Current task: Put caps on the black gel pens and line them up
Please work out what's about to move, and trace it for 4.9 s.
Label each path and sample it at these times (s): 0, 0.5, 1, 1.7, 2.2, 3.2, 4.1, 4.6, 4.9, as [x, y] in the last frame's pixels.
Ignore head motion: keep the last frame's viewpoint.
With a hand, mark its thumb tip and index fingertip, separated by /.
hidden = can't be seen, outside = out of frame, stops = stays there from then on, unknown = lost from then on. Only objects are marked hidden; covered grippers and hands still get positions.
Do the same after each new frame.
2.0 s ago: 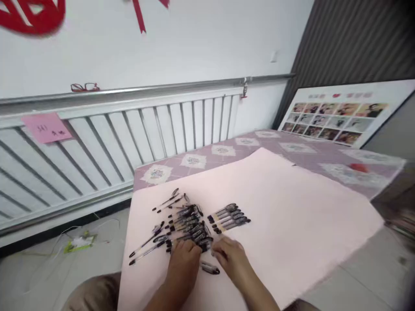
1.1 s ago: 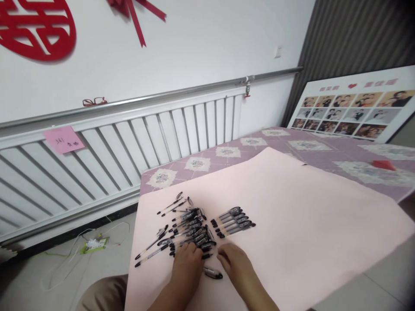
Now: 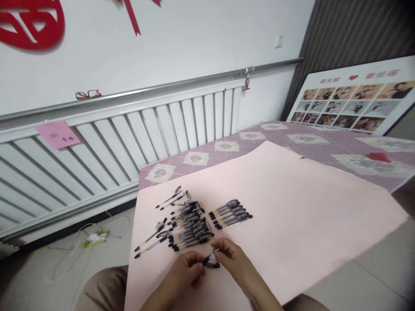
black gel pen: [200, 264] [200, 266] [200, 268] [199, 265] [198, 265] [198, 263] [197, 261] [199, 255] [198, 257]
small silver pen tip: [215, 250] [211, 256] [206, 258] [206, 258] [207, 258] hidden hidden [215, 248] [213, 247]
left hand: [203, 267]/[207, 264] [202, 270]/[206, 267] [202, 271]/[207, 268] [202, 270]/[204, 267] [199, 268]/[203, 264] [199, 266]/[202, 265] [200, 264]/[203, 260] [196, 260]/[201, 262] [195, 260]/[198, 261]
right hand: [215, 251]/[212, 245] [213, 254]/[211, 254] [212, 262]/[209, 262] [211, 261]/[208, 260] [210, 259]/[207, 259] [207, 253]/[213, 263] [207, 253]/[208, 257] [215, 246]/[212, 246] [213, 247]/[219, 258]

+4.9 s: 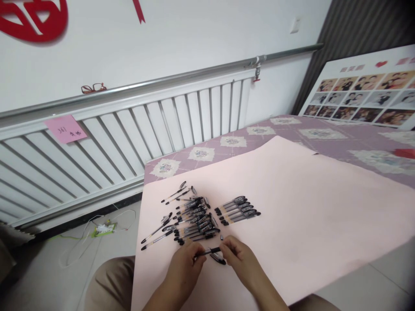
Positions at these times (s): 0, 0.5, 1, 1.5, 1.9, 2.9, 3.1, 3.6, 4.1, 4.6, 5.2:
black gel pen: [204, 253] [204, 253] [197, 248] [194, 249] [197, 250] [205, 253] [208, 248] [245, 233] [250, 227] [245, 222] [244, 222]
clear pen cap with black clip: [218, 258] [218, 258] [218, 258] [219, 253] [227, 247] [218, 249] [219, 243] [263, 229] [266, 223] [257, 217] [255, 217]
small silver pen tip: [220, 244] [217, 242] [214, 240] [211, 240] [214, 244] hidden hidden hidden hidden hidden hidden
left hand: [201, 256]/[205, 256] [200, 256]/[204, 256] [195, 250]/[198, 249] [192, 250]/[195, 249] [193, 252]/[196, 253] [198, 257]/[203, 255] [198, 254]/[203, 248] [203, 258]/[207, 256] [205, 264]/[212, 265] stops
right hand: [220, 243]/[226, 255] [220, 243]/[225, 254] [224, 239]/[224, 248] [217, 251]/[217, 254] [222, 245]/[219, 242] [220, 251]/[216, 239] [224, 243]/[222, 233] [254, 225]/[257, 219] [258, 217]/[264, 212] stops

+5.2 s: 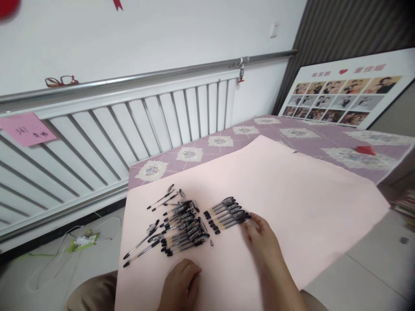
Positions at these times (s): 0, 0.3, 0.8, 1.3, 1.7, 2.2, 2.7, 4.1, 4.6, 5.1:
black gel pen: [187, 246] [187, 246] [187, 246] [187, 250] [190, 260] [191, 263] stops
small silver pen tip: [211, 243] [211, 243] hidden hidden hidden [215, 247] [211, 251] [210, 254] stops
left hand: [194, 275]/[201, 274] [194, 276]/[201, 274] [189, 268]/[197, 264] [186, 256]/[190, 251] [188, 261]/[192, 262] [188, 268]/[193, 266] stops
right hand: [247, 220]/[249, 213] [236, 227]/[233, 225] [212, 241]/[211, 246] [216, 249]/[213, 251] [220, 251]/[215, 256] [216, 245]/[214, 242] [212, 249]/[209, 249] [210, 254]/[208, 251] [210, 255]/[208, 254] [210, 258]/[208, 258]

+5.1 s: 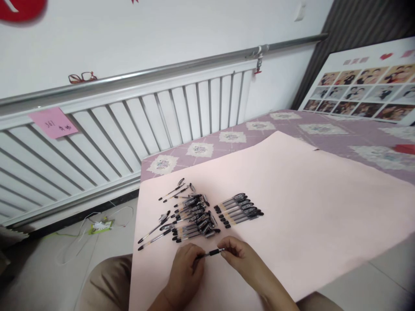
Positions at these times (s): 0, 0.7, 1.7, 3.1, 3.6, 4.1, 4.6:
small silver pen tip: [222, 250] hidden hidden hidden hidden [219, 247] [216, 243]
right hand: [221, 250]/[219, 250] [219, 245]/[225, 258] [219, 247]/[219, 251] [217, 245]/[221, 252] [218, 244]/[221, 252] [223, 234]/[221, 238] [216, 236]/[213, 231]

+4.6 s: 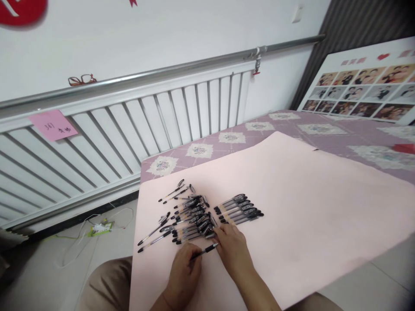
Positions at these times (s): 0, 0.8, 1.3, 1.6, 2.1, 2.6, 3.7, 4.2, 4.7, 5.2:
black gel pen: [201, 253] [202, 253] [204, 254] [205, 255] [205, 256] [208, 254] [248, 226] [248, 228] [248, 229] [248, 226]
clear pen cap with black clip: [213, 234] [232, 236] [230, 246] [220, 250] [218, 251] [222, 243] [263, 220] stops
left hand: [197, 257]/[202, 256] [197, 257]/[202, 256] [198, 259]/[203, 257] [199, 260]/[204, 259] [199, 260]/[204, 259] [200, 265]/[197, 242] [199, 262]/[203, 250] stops
right hand: [217, 238]/[213, 233] [235, 238]/[231, 233] [231, 242]/[228, 241] [223, 248]/[219, 245] [219, 250]/[215, 247] [222, 239]/[220, 235] [266, 222]/[268, 214] [268, 224]/[269, 215] [266, 227]/[263, 225] [254, 231]/[250, 230]

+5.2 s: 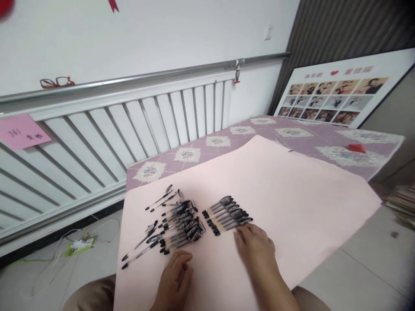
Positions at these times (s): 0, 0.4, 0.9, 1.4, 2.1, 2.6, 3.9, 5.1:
black gel pen: hidden hidden hidden [179, 243] [187, 248] [185, 249] [188, 246] [189, 247]
left hand: [188, 268]/[192, 258] [188, 268]/[192, 258] [187, 266]/[193, 259] [183, 260]/[188, 249] [183, 259]/[189, 251] [183, 258]/[190, 252] [186, 262]/[187, 241] [190, 261]/[188, 243]
right hand: [239, 231]/[236, 230] [241, 230]/[239, 230] [243, 229]/[241, 230] [215, 240]/[212, 241] [209, 243]/[205, 242] [200, 250]/[194, 249] [196, 247]/[193, 248] [197, 248]/[196, 249]

